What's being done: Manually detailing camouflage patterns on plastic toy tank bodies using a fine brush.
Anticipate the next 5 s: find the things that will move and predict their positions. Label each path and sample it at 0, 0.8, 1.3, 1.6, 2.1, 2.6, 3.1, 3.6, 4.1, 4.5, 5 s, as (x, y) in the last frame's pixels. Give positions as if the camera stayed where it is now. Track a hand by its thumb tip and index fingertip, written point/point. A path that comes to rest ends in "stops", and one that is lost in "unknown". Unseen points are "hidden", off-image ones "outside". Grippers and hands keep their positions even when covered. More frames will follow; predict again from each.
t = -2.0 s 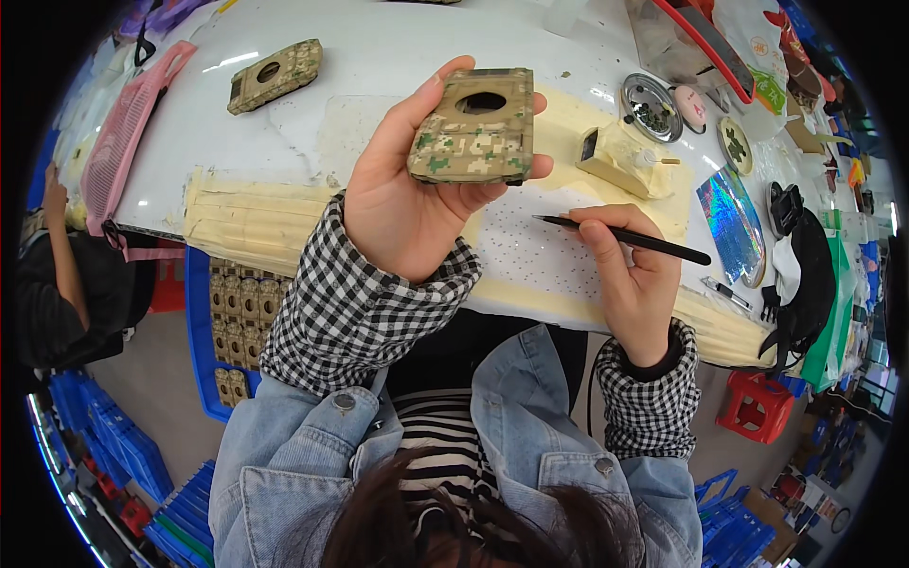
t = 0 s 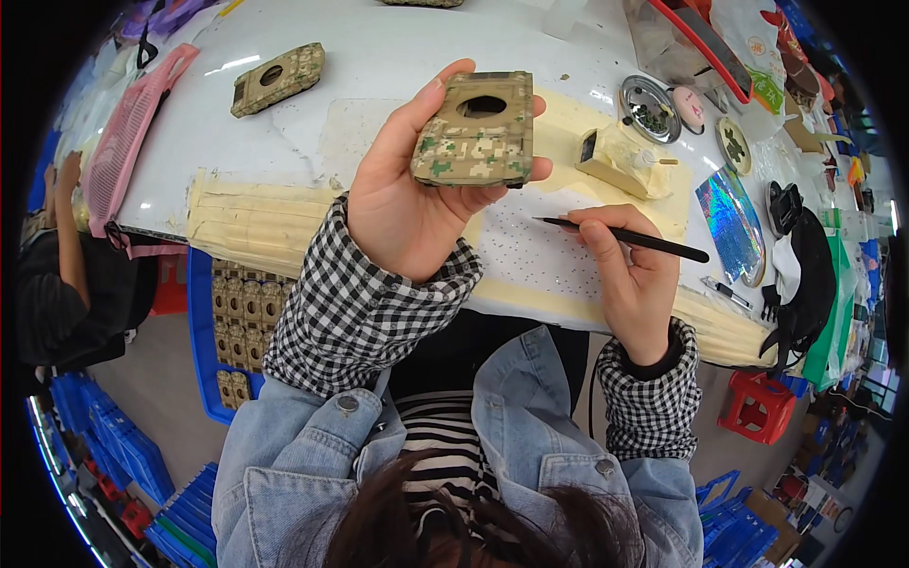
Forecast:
camouflage toy tank body: hidden hidden hidden (478, 132) (479, 132) (481, 131) (483, 129) (519, 173) stops
black tweezers: hidden (624, 245) (622, 244) (622, 243) (623, 242) (625, 242) (636, 237) (728, 236) (705, 220) (703, 218) (699, 217)

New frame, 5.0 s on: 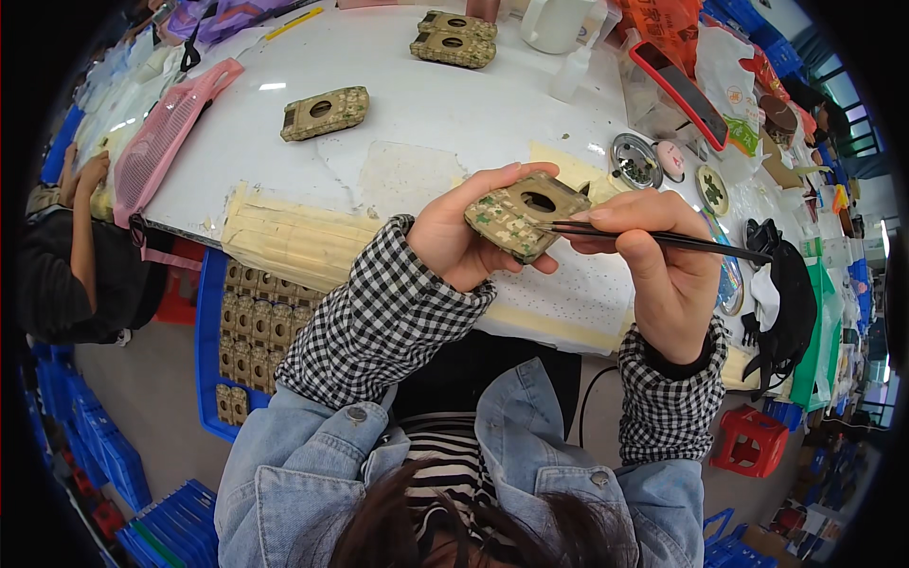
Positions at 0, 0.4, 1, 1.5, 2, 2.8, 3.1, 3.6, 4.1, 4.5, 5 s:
camouflage toy tank body: (528, 217) (526, 217) (526, 217) (526, 217) (526, 216) (525, 217) (525, 217) (533, 213) (334, 186) (316, 174) (315, 151)
black tweezers: (660, 239) (662, 240) (662, 242) (660, 241) (660, 242) (660, 242) (661, 241) (742, 274) (765, 343) (742, 338) (728, 336)
right hand: (615, 236)/(601, 217) (620, 234)/(604, 215) (619, 235)/(603, 217) (621, 237)/(602, 220) (619, 236)/(601, 219) (620, 236)/(601, 219) (620, 236)/(602, 218) (759, 295)/(723, 241) (772, 330)/(756, 314) (746, 322)/(729, 310) (733, 322)/(717, 312)

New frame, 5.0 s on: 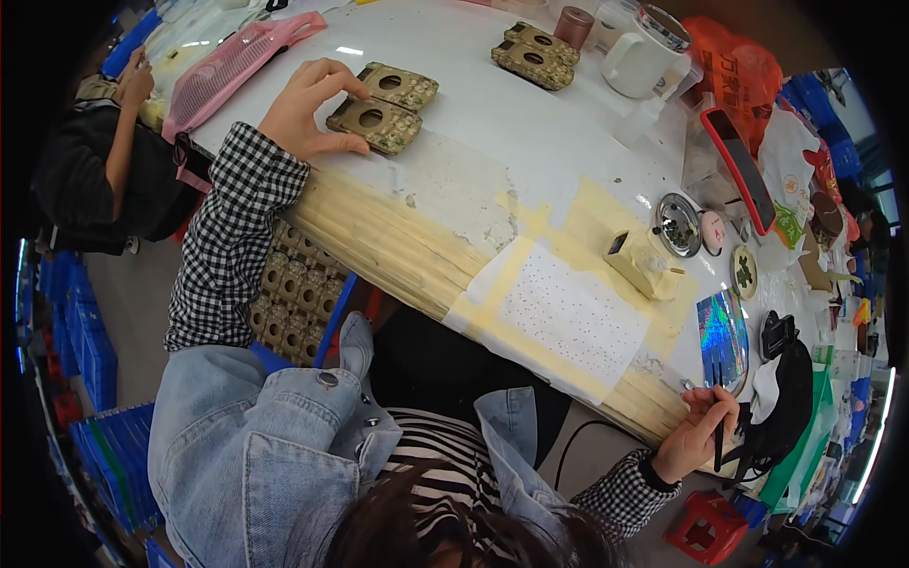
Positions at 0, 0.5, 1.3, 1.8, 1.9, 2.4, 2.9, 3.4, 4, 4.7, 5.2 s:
camouflage toy tank body: (374, 124) (372, 129) (250, 370) (253, 360) (254, 366) stops
camouflage toy tank body: (398, 87) (394, 91) (247, 357) (242, 351) (242, 354) (240, 356) (239, 358) (239, 358) (239, 358) (239, 358) hidden
bunch of camouflage tank bodies: hidden hidden (250, 305) (250, 305) (250, 305) (245, 305) (181, 246) (444, 74) (450, 40) stops
bunch of camouflage tank bodies: hidden hidden (297, 336) (297, 336) (297, 336) (297, 336) (297, 336) hidden hidden (300, 329) (258, 307)
camouflage toy tank body: hidden hidden hidden hidden hidden hidden hidden hidden hidden (321, 337) (273, 314)
left hand: (361, 146)/(363, 94) (368, 145)/(357, 115) (267, 383)/(250, 380) (266, 362)/(250, 366) (252, 344)/(239, 346) (260, 318)/(242, 307) (192, 257)/(176, 258) (422, 80)/(419, 53) (372, 43)/(381, 6) (316, 350)/(293, 332) (262, 314)/(246, 317)
right hand: (728, 406)/(715, 392) (732, 404)/(718, 388) (736, 394)/(727, 375) (733, 396)/(724, 378) (733, 395)/(723, 376) (731, 391)/(721, 375) (726, 394)/(715, 379) stops

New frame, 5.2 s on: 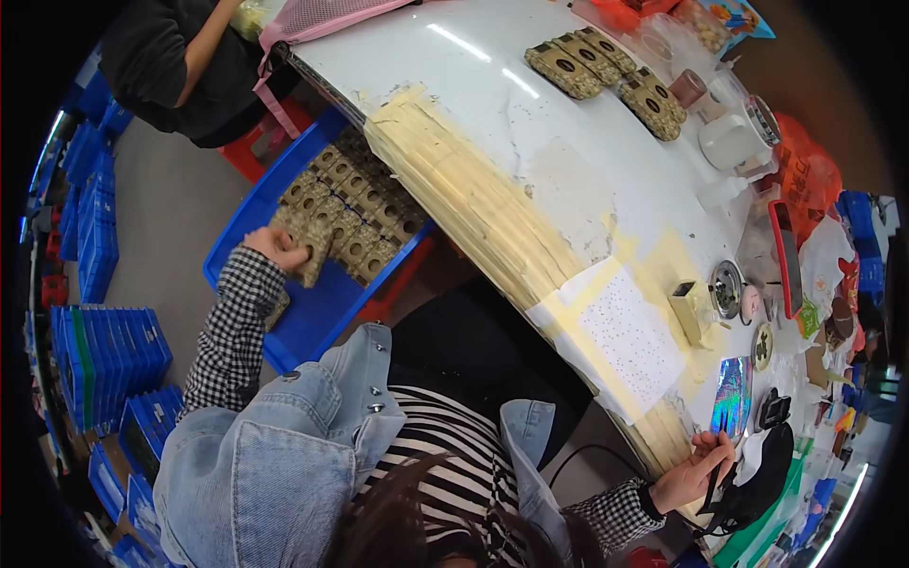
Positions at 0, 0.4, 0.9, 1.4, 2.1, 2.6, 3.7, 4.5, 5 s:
black tweezers: (717, 461) (715, 465) (713, 463) (713, 462) (715, 459) (706, 460) (730, 371) (747, 379) (733, 368)
bunch of camouflage tank bodies: (303, 244) (526, 124) (630, 149) (635, 149) (652, 143) stops
camouflage toy tank body: (315, 256) (511, 154) (599, 169) (610, 170) (627, 152) (638, 132) (630, 207) (654, 287) (654, 290)
thin wooden applicator stick: hidden hidden hidden hidden (727, 330) (727, 330) (726, 327) (726, 338) (708, 329)
left hand: (305, 252)/(285, 251) (492, 131)/(499, 95) (601, 155)/(616, 135) (590, 187)/(601, 159) (610, 171)/(642, 112) (622, 141)/(637, 102) (607, 155)/(651, 183) (665, 237)/(669, 243) (667, 242)/(667, 245)
right hand: (726, 451)/(719, 437) (725, 450)/(718, 437) (722, 447)/(714, 433) (726, 450)/(716, 431) (728, 443)/(720, 428) (722, 439)/(714, 431) (724, 340)/(736, 334) (729, 343)/(739, 337) (712, 331)/(720, 332)

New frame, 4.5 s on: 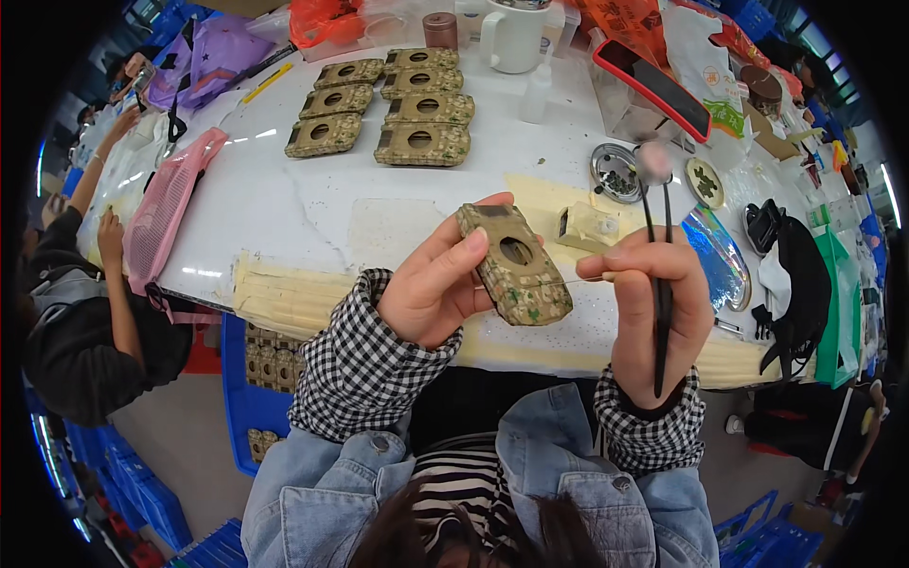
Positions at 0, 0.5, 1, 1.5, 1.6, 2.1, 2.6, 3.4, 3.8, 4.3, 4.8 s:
black tweezers: (662, 291) (637, 292) (635, 291) (635, 290) (634, 291) (686, 264) (695, 303) (606, 321) (600, 322) stops
camouflage toy tank body: (514, 264) (516, 266) (516, 267) (516, 267) (515, 268) (494, 252) (463, 238) (459, 241) stops
thin wooden applicator stick: (596, 278) (573, 281) (568, 282) (569, 281) (569, 281) (640, 217) (620, 229) stops
left hand: (475, 223)/(508, 203) (480, 227)/(508, 205) (479, 226)/(507, 205) (477, 226)/(506, 204) (477, 226)/(506, 204) (439, 217)/(490, 195) (393, 206)/(459, 181) (381, 206)/(442, 177) stops
right hand: (613, 271)/(619, 257) (585, 274)/(595, 267) (583, 274)/(593, 267) (592, 276)/(594, 266) (595, 277)/(594, 267) (663, 217)/(671, 213) (690, 307)/(686, 242) (565, 318)/(560, 306) stops

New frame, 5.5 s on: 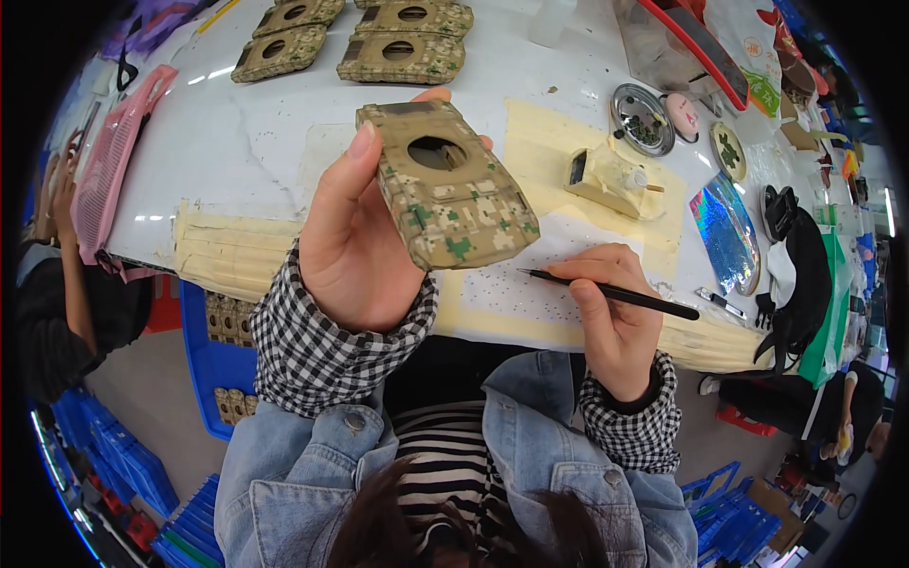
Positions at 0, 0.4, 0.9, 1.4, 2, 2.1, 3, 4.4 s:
black tweezers: (614, 292) (614, 292) (613, 292) (613, 291) (616, 292) (618, 291) (678, 329) hidden
camouflage toy tank body: (446, 185) (446, 185) (445, 185) (446, 185) (446, 186) (446, 186) (510, 206) hidden

